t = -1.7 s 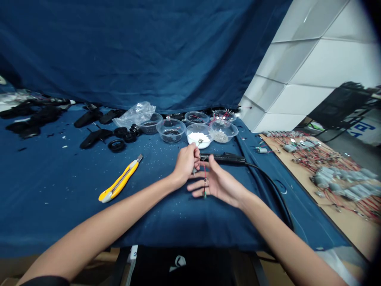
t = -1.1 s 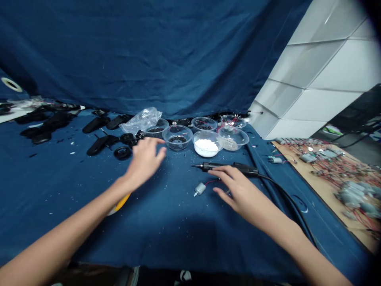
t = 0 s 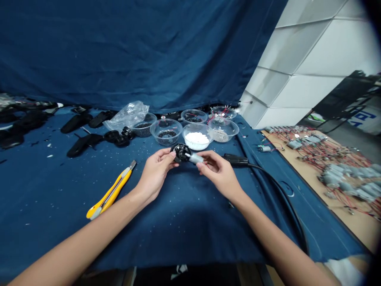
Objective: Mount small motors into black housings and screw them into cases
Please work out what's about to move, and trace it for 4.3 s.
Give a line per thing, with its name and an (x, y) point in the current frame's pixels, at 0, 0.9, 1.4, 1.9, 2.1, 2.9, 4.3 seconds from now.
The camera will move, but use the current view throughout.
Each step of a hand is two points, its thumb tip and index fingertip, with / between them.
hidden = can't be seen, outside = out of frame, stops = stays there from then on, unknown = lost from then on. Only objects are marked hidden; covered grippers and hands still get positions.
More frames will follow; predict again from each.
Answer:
small silver motor with red wires: (196, 160) (193, 161) (194, 162) (193, 164) (193, 165) (186, 169) hidden
round black plastic housing: (181, 153) (181, 157) (182, 160) (182, 163) (182, 164) (182, 162) (176, 183)
left hand: (177, 153)/(178, 151) (182, 163)/(180, 164) (186, 171)/(184, 149) (187, 175)/(185, 153) (186, 173)/(184, 153) (189, 175)/(185, 160) (198, 194)/(189, 170)
right hand: (198, 164)/(196, 158) (197, 167)/(195, 158) (195, 165)/(196, 160) (194, 169)/(193, 161) (192, 170)/(193, 162) (190, 174)/(190, 160) (186, 186)/(184, 187)

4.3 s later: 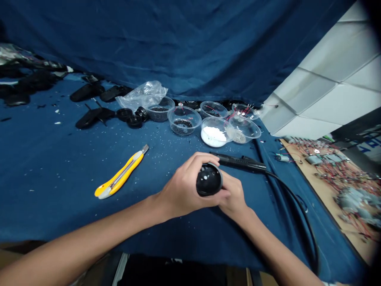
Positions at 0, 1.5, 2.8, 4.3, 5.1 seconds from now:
small silver motor with red wires: hidden hidden (211, 170) (227, 158) (206, 174)
round black plastic housing: (208, 180) (209, 186) (208, 162) (218, 150) (202, 178)
left hand: (227, 195)/(221, 167) (222, 202)/(225, 179) (212, 180)/(208, 159) (219, 167)/(215, 150) (165, 113)/(162, 116)
right hand: (208, 183)/(204, 183) (208, 189)/(218, 199) (206, 171)/(202, 171) (232, 165)/(230, 157) (208, 177)/(203, 172)

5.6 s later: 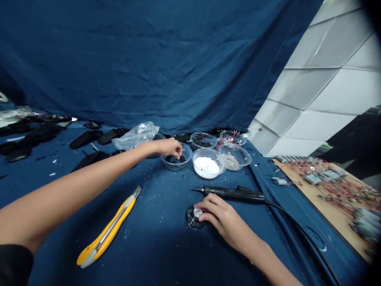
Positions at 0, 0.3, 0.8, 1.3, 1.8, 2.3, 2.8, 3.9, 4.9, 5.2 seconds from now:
left hand: (179, 157)/(180, 156) (173, 132)/(168, 137) (155, 150)/(154, 149) (202, 145)/(203, 145) (202, 145)/(204, 144) (210, 147)/(208, 143) (192, 211)/(194, 201) (197, 223)/(200, 221) stops

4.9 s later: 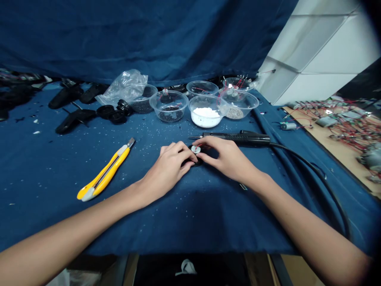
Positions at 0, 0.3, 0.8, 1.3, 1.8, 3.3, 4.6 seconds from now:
left hand: (193, 164)/(197, 162) (192, 163)/(196, 160) (192, 164)/(195, 161) (196, 163)/(193, 162) (190, 166)/(193, 166) (191, 165)/(192, 164) (207, 145)/(208, 144)

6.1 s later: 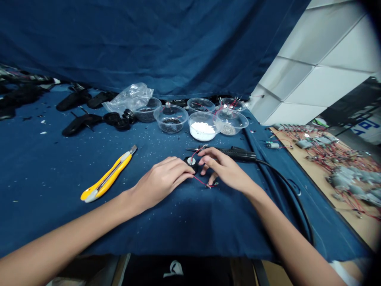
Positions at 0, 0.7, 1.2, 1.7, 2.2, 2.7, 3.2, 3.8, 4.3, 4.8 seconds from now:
small silver motor with red wires: (191, 161) (189, 160) (189, 161) (189, 160) (188, 157) (191, 158) (197, 159) (197, 160) (196, 155) (193, 160)
black corded electric screwdriver: (232, 154) (232, 154) (232, 154) (232, 154) (237, 147) (243, 140) (274, 111) (244, 139) (251, 140) (261, 140)
left hand: (190, 176)/(194, 175) (190, 172)/(188, 171) (188, 174)/(187, 172) (187, 175)/(187, 173) (181, 171)/(189, 168) (182, 171)/(187, 168) (190, 169)/(192, 169) (192, 171)/(195, 166) (195, 167)/(194, 162) (187, 154)/(189, 155)
right hand: (201, 161)/(197, 156) (192, 160)/(190, 160) (192, 159)/(189, 161) (191, 166)/(191, 158) (215, 152)/(210, 159) (231, 139)/(232, 140) (277, 97)/(275, 100) (253, 120)/(243, 127) (261, 124)/(252, 132) (273, 124)/(263, 132)

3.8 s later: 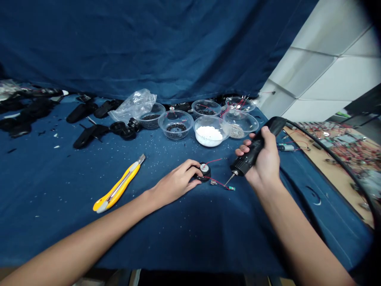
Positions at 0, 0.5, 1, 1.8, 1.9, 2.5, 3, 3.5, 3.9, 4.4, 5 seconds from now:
small silver motor with red wires: (204, 168) (204, 163) (200, 169) (202, 176) (202, 177) (202, 176) (205, 179) (208, 181) stops
round black plastic housing: (204, 173) (203, 170) (200, 171) (200, 180) (201, 181) (202, 182) (204, 183) stops
black corded electric screwdriver: (256, 148) (263, 147) (274, 147) (267, 161) (265, 163) (265, 163) (265, 163) (265, 163) (265, 163) (263, 161) (293, 151)
left hand: (200, 183)/(203, 177) (204, 178)/(202, 172) (194, 166)/(196, 166) (195, 191)/(197, 185) (197, 190)/(197, 185) (203, 192)/(204, 190) (212, 204)/(212, 201) (217, 103)/(215, 107) (218, 128)/(212, 128) (180, 138)/(180, 137) (203, 140)/(203, 139)
right hand: (265, 127)/(255, 136) (274, 130)/(264, 139) (288, 130)/(277, 139) (266, 161)/(268, 161) (264, 167)/(273, 163) (226, 199)/(214, 192) (223, 199)/(217, 199) (227, 211)/(218, 204) (237, 197)/(229, 197) (268, 157)/(261, 167) (303, 140)/(299, 144)

